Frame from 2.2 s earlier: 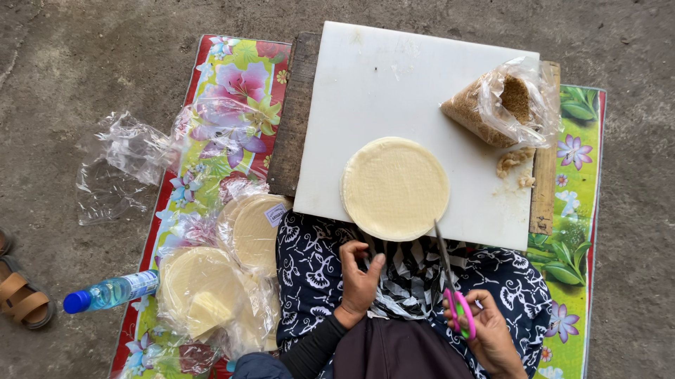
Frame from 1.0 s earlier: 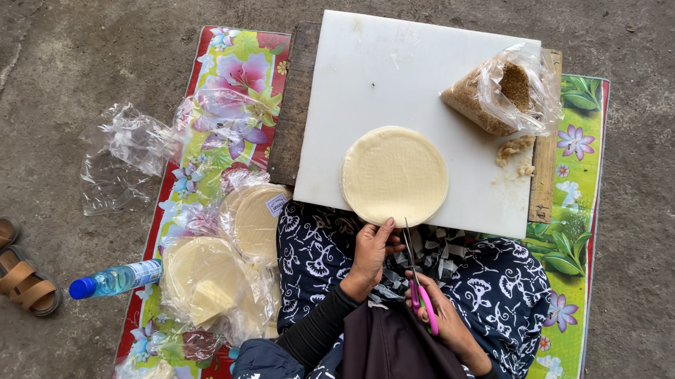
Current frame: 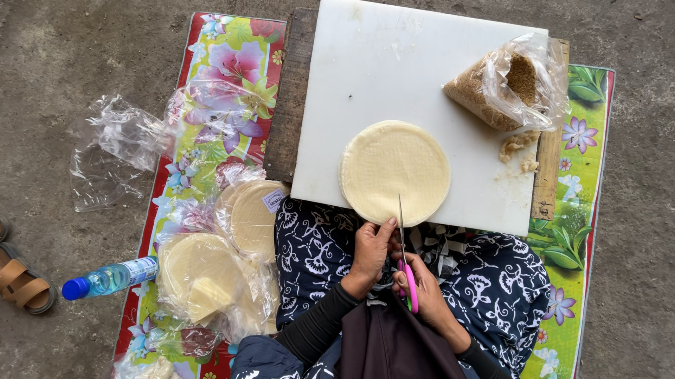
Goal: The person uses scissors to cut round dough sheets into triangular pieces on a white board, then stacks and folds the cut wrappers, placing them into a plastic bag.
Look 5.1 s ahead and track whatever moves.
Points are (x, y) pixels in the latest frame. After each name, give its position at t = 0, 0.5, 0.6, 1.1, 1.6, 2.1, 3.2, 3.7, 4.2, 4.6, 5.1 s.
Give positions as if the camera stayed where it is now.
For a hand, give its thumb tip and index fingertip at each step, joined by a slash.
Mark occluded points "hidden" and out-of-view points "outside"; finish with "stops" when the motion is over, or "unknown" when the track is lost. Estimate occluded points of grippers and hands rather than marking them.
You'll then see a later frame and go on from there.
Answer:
pink-handled scissors: (405, 261) (405, 261) (406, 262) (408, 262) (410, 258) (409, 255) (402, 252) (402, 252) (401, 241) (403, 235) (402, 228)
stack of dough sheets: (395, 174) (397, 174) (397, 174) (397, 174) (399, 180) (397, 184) (393, 191) stops
left hand: (392, 219)/(396, 227) (392, 219)/(398, 226) (393, 220)/(397, 224) (391, 215)/(396, 223) (394, 222)/(399, 228) (392, 228)/(396, 235) (384, 222)/(380, 209) (385, 221)/(382, 210) (386, 223)/(385, 214) stops
right hand: (395, 272)/(393, 257) (395, 270)/(394, 266) (395, 271)/(394, 266) (395, 270)/(395, 268) (399, 265)/(397, 267) (399, 263)/(396, 260) (390, 261)/(391, 260) (390, 261)/(392, 262) (389, 248)/(392, 253) (396, 239)/(397, 247) (388, 235)/(393, 243)

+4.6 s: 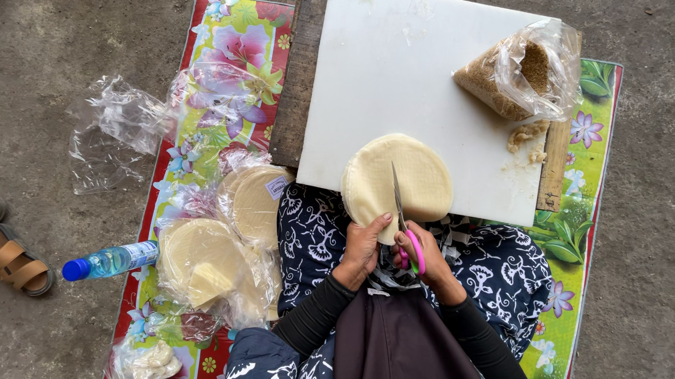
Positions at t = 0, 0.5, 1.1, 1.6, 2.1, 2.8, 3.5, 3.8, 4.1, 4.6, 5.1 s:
pink-handled scissors: (404, 227) (402, 221) (400, 212) (400, 208) (399, 199) (399, 190) (395, 183) (393, 175) (393, 173) (436, 190) (489, 232)
stack of dough sheets: (397, 183) (398, 184) (396, 181) (396, 181) (394, 179) (390, 177) (388, 174) (388, 174) (388, 175) (411, 171) (411, 171)
half-round stack of dough sheets: hidden hidden hidden hidden hidden hidden hidden hidden hidden (353, 178) (327, 144)
left hand: (388, 216)/(387, 207) (386, 217)/(387, 209) (385, 215)/(387, 208) (384, 212)/(388, 206) (384, 212)/(388, 204) (382, 206)/(384, 198) (382, 203)/(384, 195) (382, 204)/(383, 194) (382, 204)/(381, 193) (347, 189)/(349, 182) (311, 155)/(297, 145)
right hand: (396, 232)/(397, 239) (388, 227)/(393, 235) (387, 218)/(393, 223) (384, 213)/(392, 219) (385, 202)/(391, 217) (391, 190)/(394, 209) (382, 182)/(393, 200) (379, 175)/(389, 192) (377, 177)/(390, 194) (433, 196)/(422, 201) (479, 238)/(473, 234)

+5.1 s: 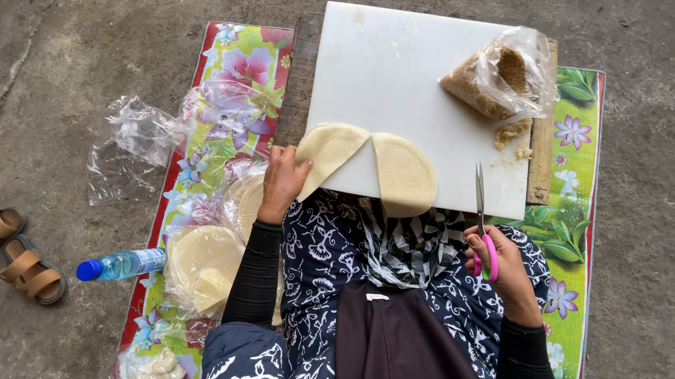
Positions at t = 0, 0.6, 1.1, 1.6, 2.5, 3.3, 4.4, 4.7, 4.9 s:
pink-handled scissors: (481, 232) (490, 254) (487, 260) (484, 261) (492, 265) (437, 258) (421, 238) (424, 230) (423, 230)
stack of dough sheets: (404, 176) (418, 179) (412, 181) (418, 181) (458, 160) (424, 163) (415, 163) stops
left hand: (312, 162)/(299, 153) (410, 161)/(421, 132) (409, 158)/(406, 148) (412, 157)/(406, 151) (431, 144)/(420, 140) (387, 182)/(369, 158) (378, 176)/(380, 173) stops
right hand: (471, 237)/(466, 235) (478, 259)/(473, 254) (473, 265)/(470, 260) (469, 267)/(466, 262) (476, 271)/(476, 264) (427, 262)/(419, 260) (412, 243)/(408, 244) (412, 236)/(410, 238) (408, 236)/(411, 237)

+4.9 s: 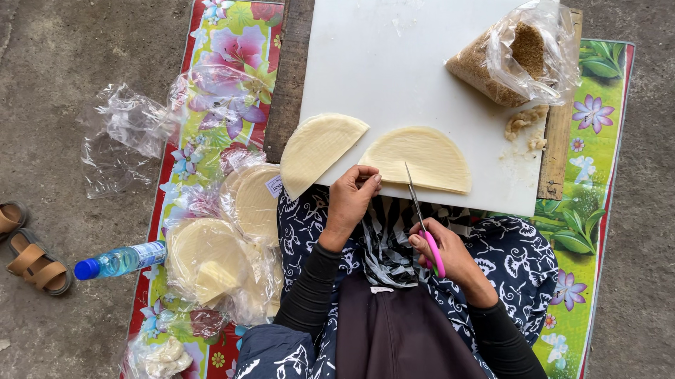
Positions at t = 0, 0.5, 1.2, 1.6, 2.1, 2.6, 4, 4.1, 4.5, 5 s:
pink-handled scissors: (424, 230) (423, 231) (425, 229) (424, 229) (425, 229) (422, 219) (415, 200) (414, 199) (414, 199) (413, 190)
left hand: (379, 176)/(379, 172) (393, 210)/(392, 203) (400, 182)/(397, 171) (393, 182)/(398, 172) (393, 181)/(397, 170) (393, 181)/(397, 171) (390, 179)/(393, 166) stops
right hand: (409, 237)/(411, 236) (408, 241)/(411, 241) (413, 235)/(413, 243) (411, 236)/(412, 242) (411, 237)/(415, 243) (412, 223)/(409, 233) (406, 201)/(403, 216) (405, 202)/(404, 217) (400, 202)/(406, 220) (401, 192)/(405, 210)

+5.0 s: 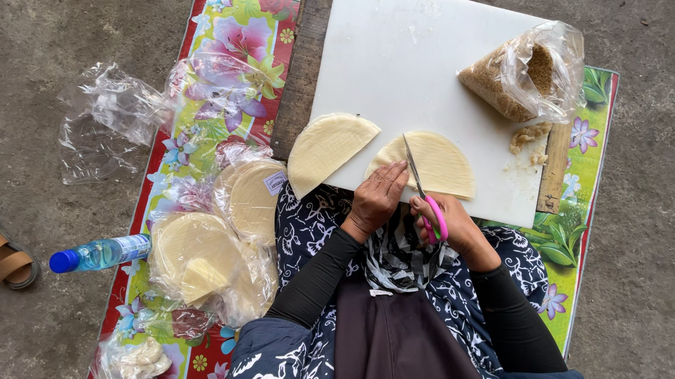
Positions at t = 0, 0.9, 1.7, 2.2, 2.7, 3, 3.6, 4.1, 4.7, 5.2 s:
pink-handled scissors: (424, 196) (426, 192) (503, 269) (491, 270) (482, 271) (470, 271) (441, 266) (443, 252) stops
stack of dough sheets: (422, 164) (419, 164) (445, 167) (450, 169) (448, 170) (449, 166) (445, 172) (440, 176) stops
small wedge of dough sheets: hidden hidden (389, 184) (380, 165) stops
left hand: (402, 183)/(405, 170) (395, 183)/(400, 170) (410, 156)/(406, 148) (437, 159)/(432, 123) (431, 156)/(428, 143) (432, 147)/(430, 139) (431, 166)/(422, 147) (427, 173)/(420, 150) (426, 177)/(420, 150) (425, 203)/(424, 194)
right hand: (414, 197)/(414, 215) (423, 191)/(416, 210) (511, 281)/(481, 271) (492, 278)/(470, 271) (478, 277)/(461, 273) (466, 277)/(450, 273) (438, 272)/(422, 268) (432, 256)/(425, 255) (428, 252)/(426, 256) (426, 252)/(427, 256)

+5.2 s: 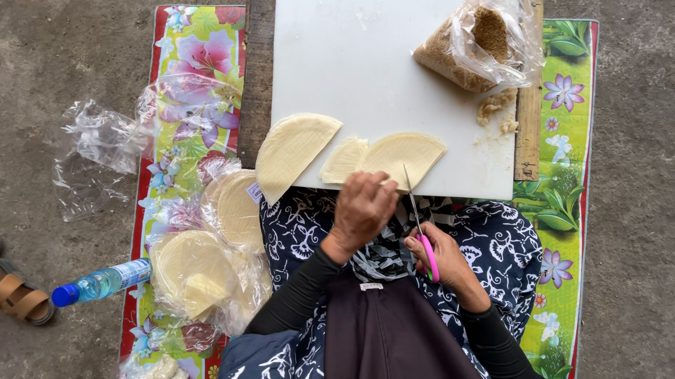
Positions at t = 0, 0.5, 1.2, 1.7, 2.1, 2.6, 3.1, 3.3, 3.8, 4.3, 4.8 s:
pink-handled scissors: (421, 232) (421, 231) (419, 231) (417, 216) (417, 215) (416, 204) (414, 202) (413, 201) (413, 191) (428, 200) (490, 231)
left hand: (395, 190)/(391, 181) (398, 192)/(400, 180) (398, 188)/(397, 182) (397, 190)/(399, 182) (396, 190)/(399, 181) (397, 190)/(399, 182) (398, 192)/(399, 183) (399, 192)/(399, 183) (400, 193)/(399, 182) (402, 192)/(394, 171) (390, 161)/(375, 134)
right hand: (405, 239)/(409, 242) (406, 238)/(410, 243) (404, 238)/(408, 244) (404, 222)/(404, 226) (402, 221)/(408, 230) (406, 210)/(405, 221) (400, 206)/(404, 219) (400, 206)/(405, 220) (401, 194)/(405, 210) (419, 205)/(414, 203) (477, 233)/(474, 228)

